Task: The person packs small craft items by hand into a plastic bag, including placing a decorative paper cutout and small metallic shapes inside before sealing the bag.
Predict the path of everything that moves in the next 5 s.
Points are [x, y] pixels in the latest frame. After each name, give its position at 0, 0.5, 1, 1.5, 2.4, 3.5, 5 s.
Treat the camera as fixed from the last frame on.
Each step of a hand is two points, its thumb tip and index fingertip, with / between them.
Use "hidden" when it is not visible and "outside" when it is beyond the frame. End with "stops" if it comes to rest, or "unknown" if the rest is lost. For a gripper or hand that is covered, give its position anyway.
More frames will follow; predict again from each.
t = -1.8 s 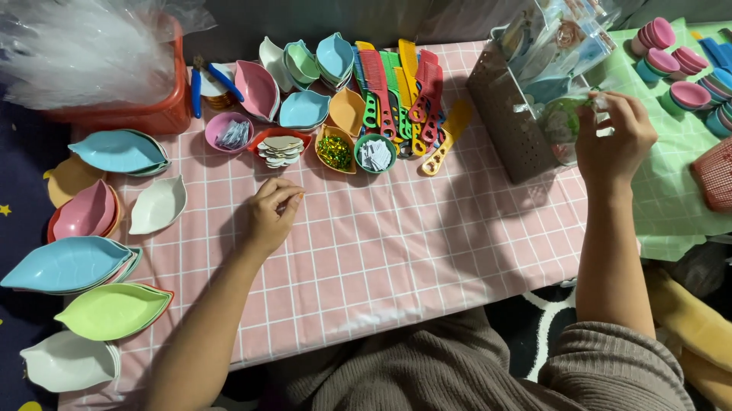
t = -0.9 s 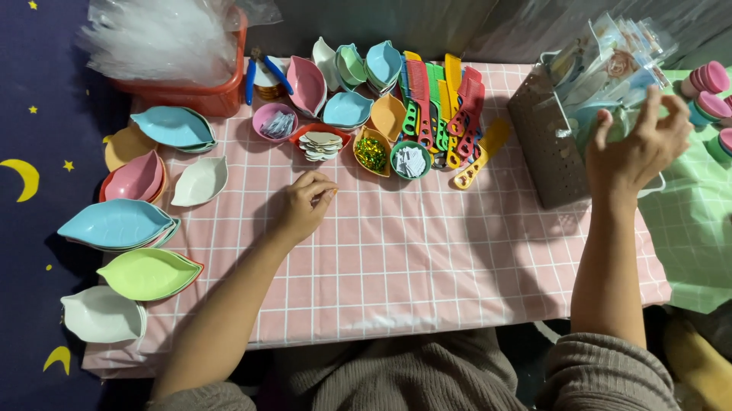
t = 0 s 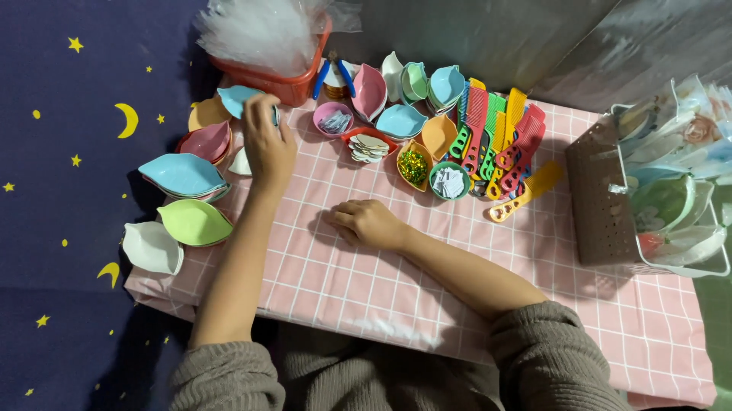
small clear plastic bag: hidden hidden hidden [360, 230] [347, 217] [347, 206] [344, 233]
small white leaf-shaped dish: [240, 163] [240, 163] [240, 163] [240, 163] [240, 163] [240, 163] [321, 146]
left hand: [281, 117]/[278, 101] [248, 49]/[259, 56] [279, 62]/[288, 57] [357, 183]/[352, 173] [352, 183]/[354, 170] [301, 145]/[300, 138] [313, 150]/[309, 129]
right hand: [334, 222]/[332, 221] [344, 223]/[333, 216] [346, 206]/[337, 205] [355, 182]/[356, 162] [364, 174]/[365, 174] [363, 170]/[364, 185] [347, 194]/[351, 205]

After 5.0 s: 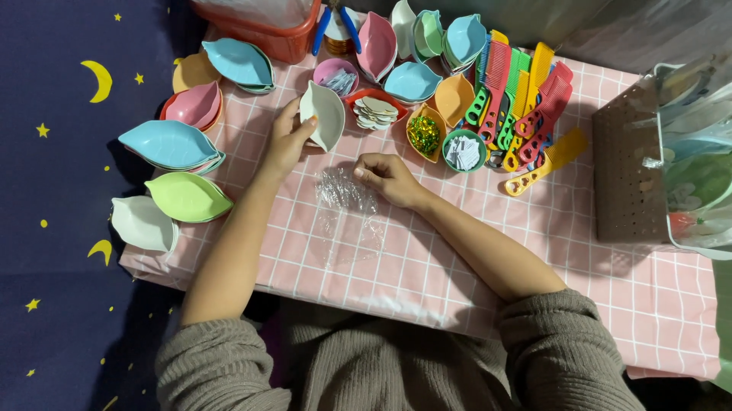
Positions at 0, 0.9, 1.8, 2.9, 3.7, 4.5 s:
small clear plastic bag: [349, 211] [362, 198] [361, 196] [349, 186] [337, 173] [331, 169]
small white leaf-shaped dish: [323, 115] [350, 131] [356, 142] [357, 151] [341, 131] [336, 127]
left hand: [313, 118]/[308, 94] [349, 145]/[340, 116] [349, 153]/[350, 135] [345, 147]/[352, 134] [327, 122]/[334, 124] [321, 115]/[327, 117]
right hand: [352, 170]/[357, 181] [368, 149]/[376, 146] [373, 141]/[376, 118] [377, 137]/[374, 128] [422, 113]/[418, 106] [376, 104]/[374, 98]

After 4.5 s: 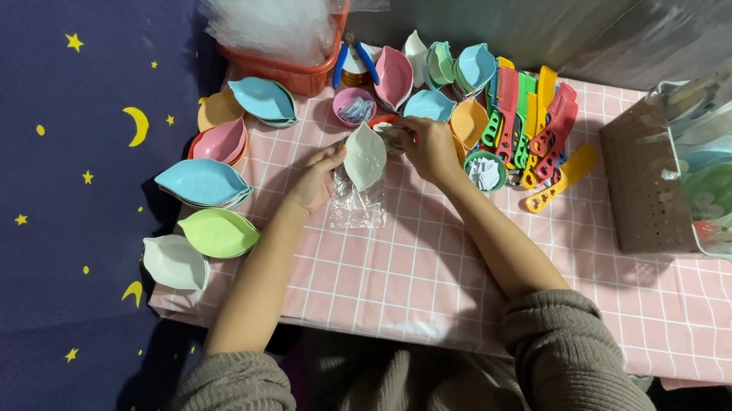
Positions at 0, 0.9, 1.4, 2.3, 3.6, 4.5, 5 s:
small clear plastic bag: [358, 196] [361, 196] [361, 195] [361, 192] [360, 178] [358, 174] [359, 169]
small white leaf-shaped dish: [365, 156] [370, 159] [367, 159] [368, 164] [363, 165] [359, 186] [359, 181]
heart-shaped printed paper tag: hidden hidden [368, 155] [369, 173] [365, 173] [358, 189] [358, 185]
left hand: [348, 146]/[352, 147] [353, 151]/[358, 144] [353, 153]/[358, 139] [347, 149]/[354, 146] [347, 140]/[356, 144] [345, 144]/[357, 130] [340, 142]/[348, 123]
right hand: [399, 132]/[397, 126] [381, 128]/[388, 124] [369, 142]/[369, 140] [373, 136]/[366, 126] [368, 148]/[376, 147] [369, 147]/[374, 145] [385, 131]/[385, 117]

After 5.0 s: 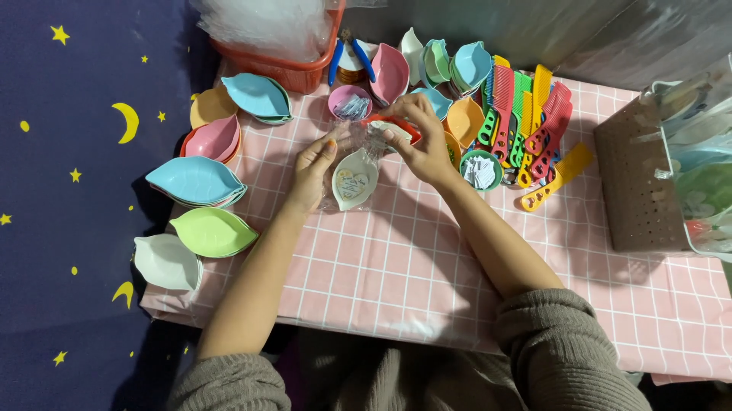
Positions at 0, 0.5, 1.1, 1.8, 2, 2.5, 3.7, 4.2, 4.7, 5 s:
small clear plastic bag: [355, 168] [358, 167] [383, 157] [411, 160] [405, 167] [400, 171] [400, 164] [396, 173] stops
small white leaf-shaped dish: [355, 179] [357, 177] [381, 165] [412, 162] hidden hidden [401, 172] [400, 179] hidden hidden
heart-shaped printed paper tag: [353, 184] [358, 183] [381, 171] hidden hidden hidden hidden hidden hidden hidden
left hand: [336, 140]/[344, 121] [330, 141]/[342, 120] [370, 154]/[359, 115] [419, 128]/[415, 121] [415, 131]/[413, 125] [413, 131]/[405, 123] [406, 127]/[401, 115] [402, 131]/[403, 131] [402, 126]/[402, 121] [404, 127]/[403, 122]
right hand: [382, 129]/[381, 115] [374, 141]/[374, 115] [397, 130]/[382, 132] [433, 119]/[418, 120] [419, 128]/[411, 131] [411, 134]/[406, 144] [408, 130]/[397, 135] [409, 137]/[400, 145] stops

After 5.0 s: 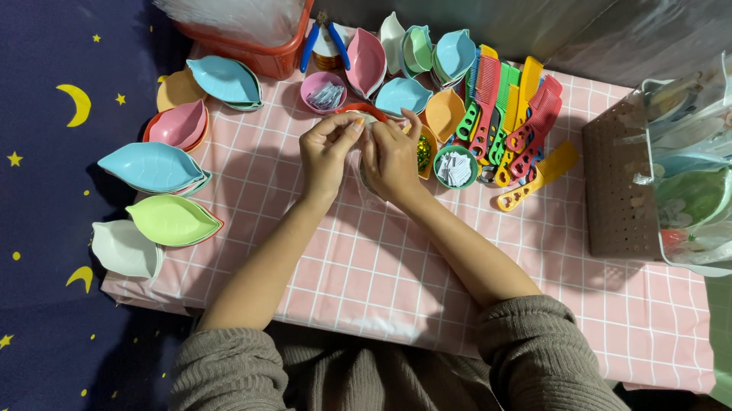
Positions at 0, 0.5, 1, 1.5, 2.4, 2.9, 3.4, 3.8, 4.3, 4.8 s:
small clear plastic bag: [359, 169] [364, 164] [364, 164] [366, 154] [377, 181] [361, 182] [337, 173] [341, 169] [320, 157] [324, 157]
small white leaf-shaped dish: hidden hidden hidden hidden [380, 183] [361, 186] [338, 176] [343, 172] [322, 159] [327, 160]
heart-shaped printed paper tag: hidden hidden hidden hidden [383, 191] [366, 191] [342, 184] [348, 179] [328, 169] [331, 169]
left hand: [364, 120]/[365, 115] [367, 121]/[367, 113] [362, 123]/[362, 118] [363, 122]/[352, 99] [365, 146]/[362, 143] [353, 156]/[361, 157] [327, 145]/[332, 147] [336, 140]/[336, 137] [310, 123]/[313, 122] [314, 124]/[316, 123]
right hand: [367, 132]/[369, 143] [374, 126]/[368, 135] [366, 133]/[365, 146] [369, 128]/[362, 131] [360, 136]/[350, 136] [474, 62]/[471, 60] [493, 87]/[487, 86] [465, 141]/[457, 136] [446, 125]/[438, 122] [372, 142]/[367, 125]

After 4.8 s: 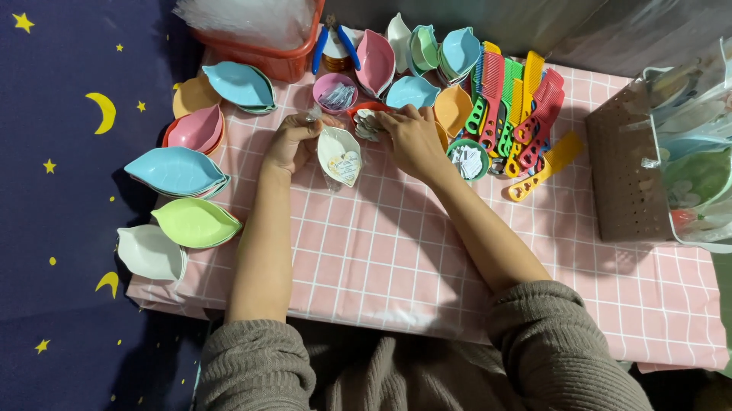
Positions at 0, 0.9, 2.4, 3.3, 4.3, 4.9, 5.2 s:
small clear plastic bag: [337, 154] [343, 157] [391, 171] [385, 169] [379, 159] [375, 186] [375, 162]
small white leaf-shaped dish: [340, 156] [346, 160] [392, 174] [386, 172] [379, 163] [374, 188] [375, 166]
heart-shaped printed paper tag: [344, 166] [350, 169] [394, 177] [388, 173] hidden hidden hidden
left hand: [326, 122]/[329, 121] [339, 127]/[335, 126] [390, 148]/[383, 137] [388, 152]/[379, 143] [383, 135]/[370, 128] [384, 171]/[383, 130] [385, 140]/[374, 115]
right hand: [383, 138]/[378, 121] [424, 138]/[421, 135] [390, 151]/[388, 143] [386, 149]/[388, 137] [382, 134]/[380, 130] [375, 172]/[369, 154] [381, 132]/[384, 129]

